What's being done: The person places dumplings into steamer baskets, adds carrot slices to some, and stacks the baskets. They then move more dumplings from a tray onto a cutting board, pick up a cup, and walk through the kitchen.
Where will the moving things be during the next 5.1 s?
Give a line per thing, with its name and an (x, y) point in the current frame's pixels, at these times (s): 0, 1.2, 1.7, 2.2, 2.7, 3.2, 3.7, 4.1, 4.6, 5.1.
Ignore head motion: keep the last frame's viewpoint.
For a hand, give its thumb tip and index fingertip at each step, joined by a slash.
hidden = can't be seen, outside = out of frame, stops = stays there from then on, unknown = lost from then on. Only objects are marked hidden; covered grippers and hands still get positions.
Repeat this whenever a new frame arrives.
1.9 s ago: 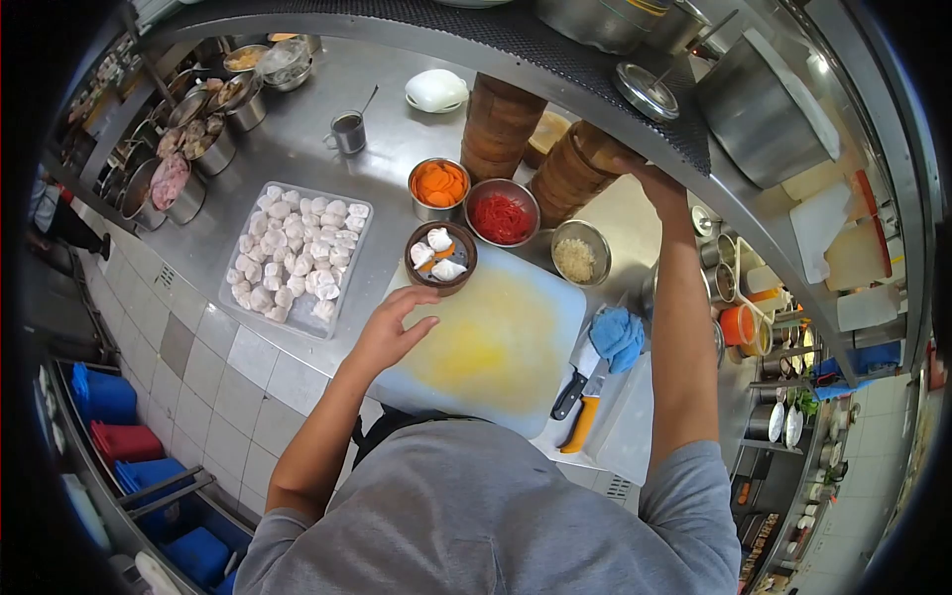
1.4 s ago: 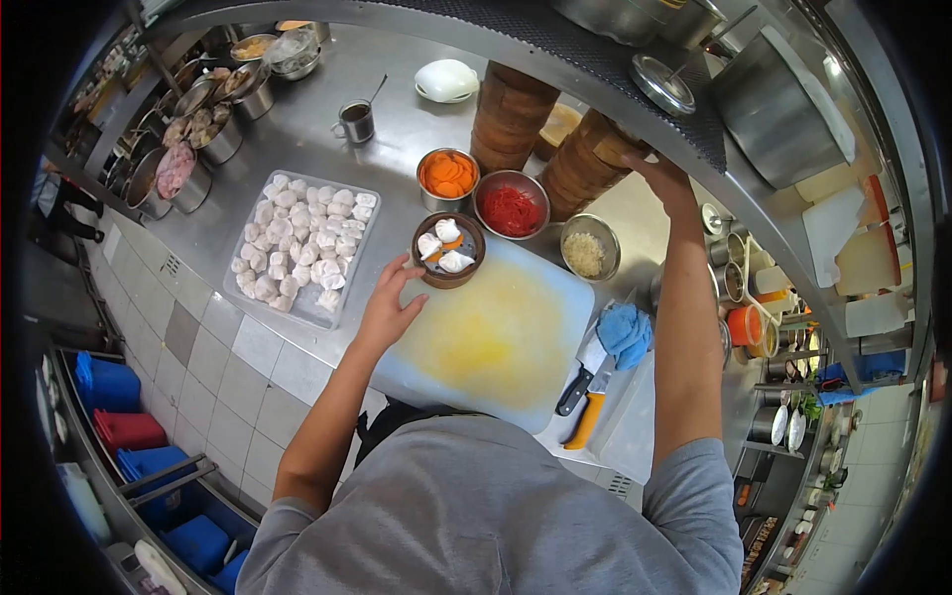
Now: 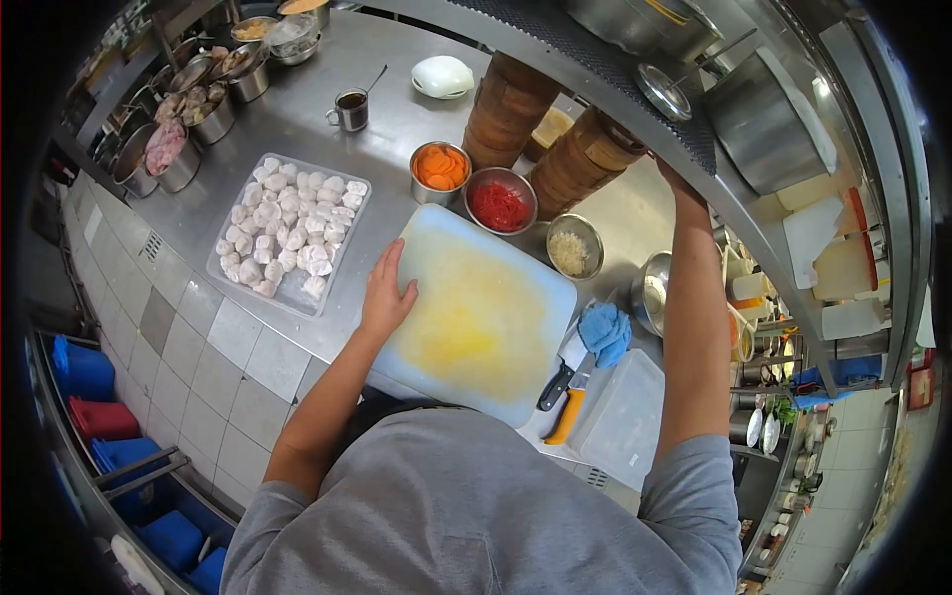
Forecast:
small clump of white dumplings: hidden hidden hidden hidden hidden (242, 269) (274, 270) (408, 284) (387, 265) hidden
left hand: (413, 284)/(399, 242) (591, 119)/(588, 112) (599, 118)/(599, 108) (521, 210)/(522, 190) (330, 373)/(344, 363) (241, 270)/(232, 249) (262, 268)/(271, 261) (267, 262)/(266, 241) (274, 259)/(271, 237) (286, 273)/(278, 238)
right hand: (639, 146)/(656, 141) (649, 158)/(637, 150) (639, 155)/(628, 149) (601, 243)/(602, 229) outside/(506, 574) (307, 340)/(295, 326) (264, 283)/(286, 256) (405, 300)/(412, 269) (375, 280)/(393, 256) (316, 232)/(314, 198)

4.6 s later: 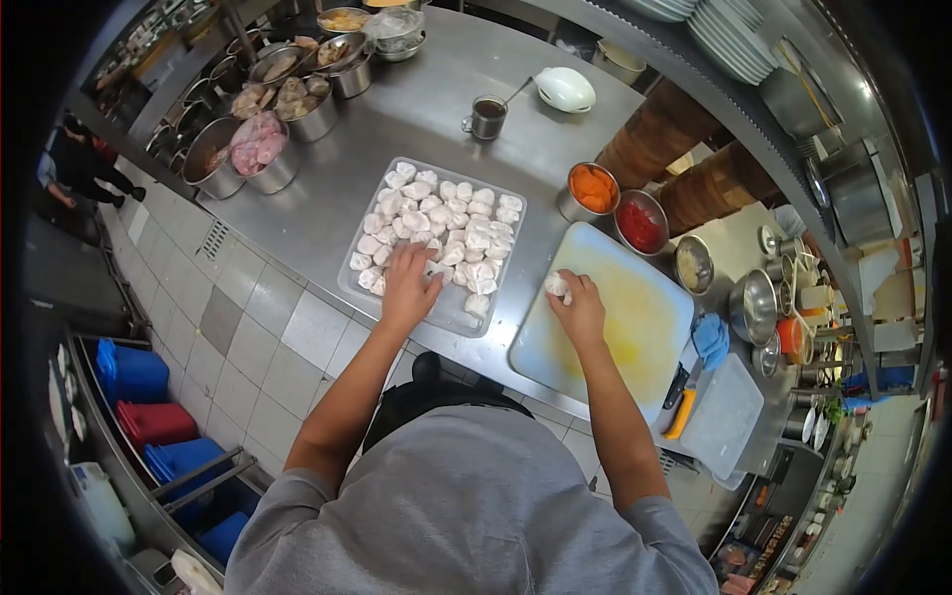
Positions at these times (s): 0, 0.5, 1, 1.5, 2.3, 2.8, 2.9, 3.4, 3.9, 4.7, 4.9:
large clump of white dumplings: (488, 238) (477, 234) (587, 252) (585, 306) (580, 290) (568, 338) (570, 333) (483, 241) hidden hidden hidden
small clump of white dumplings: hidden hidden hidden hidden hidden hidden hidden hidden (493, 205) (673, 272) (597, 296)
small clump of white dumplings: hidden hidden hidden hidden hidden hidden hidden hidden hidden (465, 192) (495, 225)
left hand: (438, 277)/(433, 253) (460, 294)/(446, 256) (566, 323)/(565, 246) (576, 333)/(595, 299) (584, 308)/(579, 265) (550, 358)/(579, 301) (555, 353)/(579, 297) (476, 265)/(489, 213) (438, 255)/(435, 236) (467, 209)/(464, 178) (510, 234)/(496, 208)
right hand: (547, 299)/(562, 275) (478, 248)/(475, 213) (601, 249)/(609, 231) (594, 320)/(610, 300) (599, 289)/(595, 277) (558, 366)/(587, 305) (555, 360)/(584, 302) (491, 259)/(510, 215) (496, 223)/(500, 199) (669, 273)/(695, 255) (592, 296)/(606, 274)

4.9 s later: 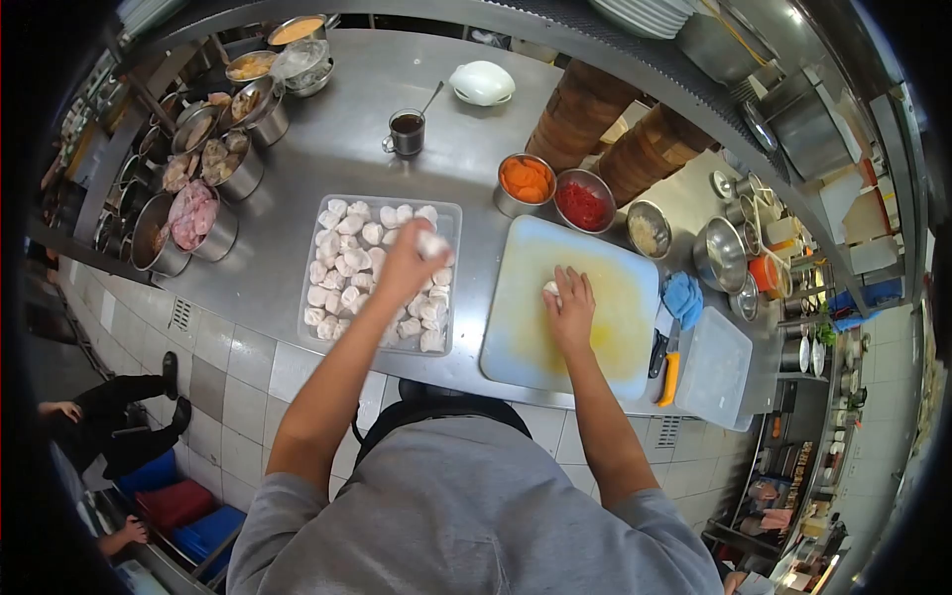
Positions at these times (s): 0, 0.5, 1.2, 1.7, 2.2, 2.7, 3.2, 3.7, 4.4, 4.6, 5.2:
small clump of white dumplings: (552, 289) (496, 258) hidden hidden hidden hidden hidden hidden hidden hidden hidden
small clump of white dumplings: (431, 244) (518, 313) (602, 295) (558, 291) hidden hidden hidden hidden hidden hidden hidden
small clump of white dumplings: hidden hidden hidden (361, 264) (386, 271) (633, 266) (527, 277) hidden hidden hidden hidden
small clump of white dumplings: hidden hidden hidden hidden hidden hidden (350, 290) (418, 331) (561, 305) (559, 305) hidden
left hand: (448, 250)/(429, 227) (529, 339)/(516, 313) (445, 308)/(444, 287) (354, 276)/(351, 253) (395, 286)/(386, 255) (356, 324)/(359, 295) (361, 309)/(349, 278) (407, 322)/(402, 282) (413, 216)/(391, 206) (414, 227)/(389, 216) (386, 247)/(374, 216)
right hand: (547, 290)/(556, 265) (491, 255)/(491, 246) (577, 302)/(598, 270) (553, 301)/(555, 274) (393, 322)/(374, 275) (631, 271)/(649, 249) (524, 285)/(528, 261) (414, 353)/(398, 310) (551, 317)/(562, 292) (548, 310)/(560, 290) (402, 307)/(384, 268)

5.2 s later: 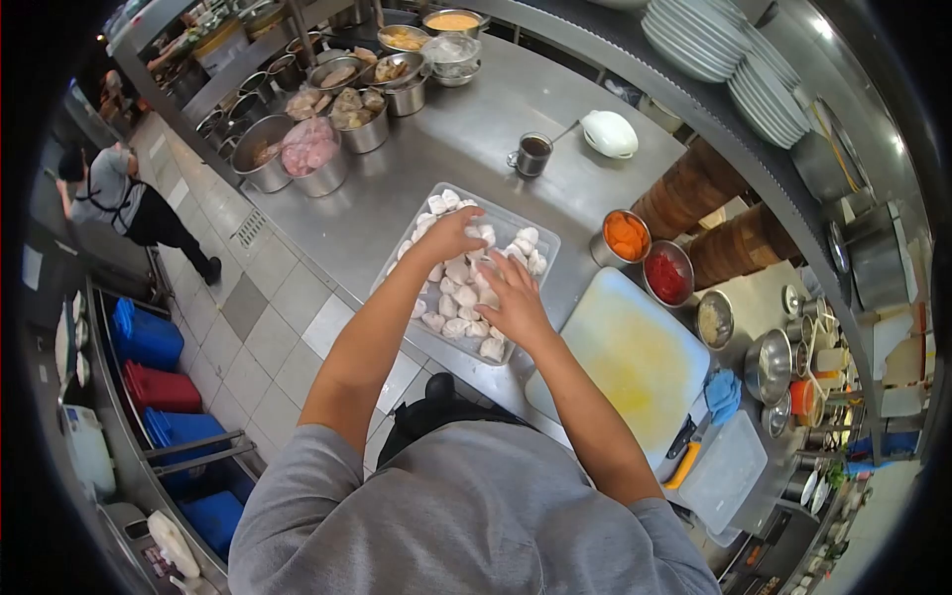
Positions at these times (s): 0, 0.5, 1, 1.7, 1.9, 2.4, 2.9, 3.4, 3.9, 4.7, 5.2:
small clump of white dumplings: (479, 235) (679, 311) (600, 329) hidden hidden hidden hidden hidden hidden hidden hidden
small clump of white dumplings: hidden hidden (420, 303) (508, 335) (632, 324) (626, 352) (513, 293) hidden hidden hidden hidden
small clump of white dumplings: hidden hidden hidden hidden hidden hidden hidden (520, 245) (595, 291) (624, 354) hidden
left hand: (485, 249)/(483, 217) (392, 278)/(390, 262) (423, 320)/(417, 295) (486, 334)/(493, 307) (482, 272)/(481, 248) (465, 282)/(456, 269) (476, 279)/(477, 244) (444, 283)/(445, 262) (460, 262)/(455, 252) (477, 290)/(474, 264) (475, 307)/(468, 273)
right hand: (483, 307)/(482, 266) (669, 312)/(687, 295) (591, 337)/(600, 318) (495, 344)/(504, 317) (633, 323)/(631, 307) (609, 368)/(619, 346) (509, 299)/(514, 283) (518, 254)/(512, 239) (621, 279)/(592, 277) (619, 359)/(632, 342) (493, 265)/(494, 253)

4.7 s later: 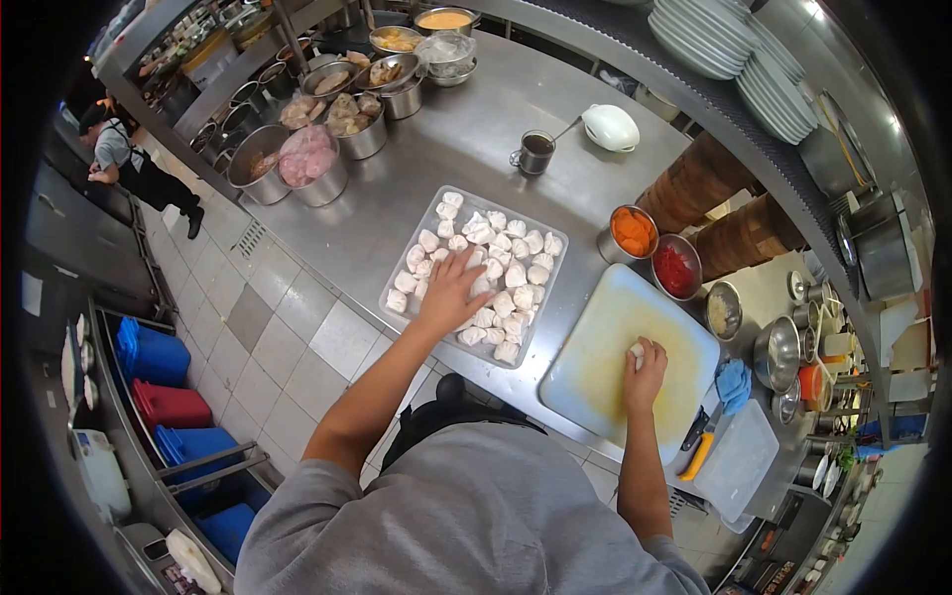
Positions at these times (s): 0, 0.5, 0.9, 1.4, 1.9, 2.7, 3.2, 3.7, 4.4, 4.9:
small clump of white dumplings: hidden hidden (461, 227) (612, 270) (634, 354) (640, 347) (653, 339) (633, 354) (625, 349) (601, 299)
small clump of white dumplings: hidden hidden hidden (449, 209) (449, 209) (458, 205) (426, 269) stops
left hand: (488, 295)/(483, 269) (487, 313)/(479, 278) (484, 312)/(473, 292) (485, 319)/(481, 296) (468, 267)/(463, 244) (464, 220)/(459, 192) (433, 283)/(426, 252) stops
right hand: (632, 356)/(644, 339) (504, 270)/(504, 257) (469, 232)/(451, 215) (647, 259)/(618, 250) (619, 358)/(633, 341) (622, 364)/(635, 340) (644, 336)/(654, 326) (628, 358)/(640, 345) (621, 348)/(637, 337) (582, 294)/(591, 287)

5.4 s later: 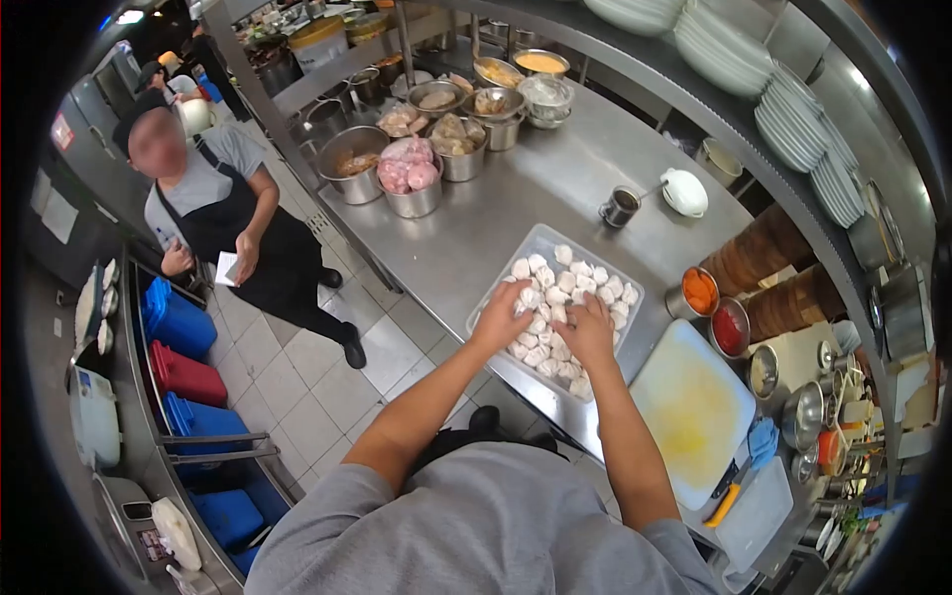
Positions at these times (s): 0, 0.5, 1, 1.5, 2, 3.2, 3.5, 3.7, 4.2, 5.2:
small clump of white dumplings: (528, 299) (572, 371) (705, 401) (704, 395) (654, 319) hidden hidden hidden hidden hidden
left hand: (530, 313)/(530, 283) (570, 378)/(586, 341) (561, 342)/(564, 314) (560, 343)/(555, 315) (564, 342)/(554, 307) (562, 308)/(571, 287) (534, 287)/(539, 271) stops
right hand: (555, 327)/(567, 314) (559, 389)/(572, 355) (706, 401)/(711, 383) (695, 407)/(703, 389) (659, 330)/(664, 306) (586, 330)/(595, 309) (612, 316)/(617, 299) (611, 294)/(621, 275) (622, 238)/(618, 237) (619, 192)/(624, 178)

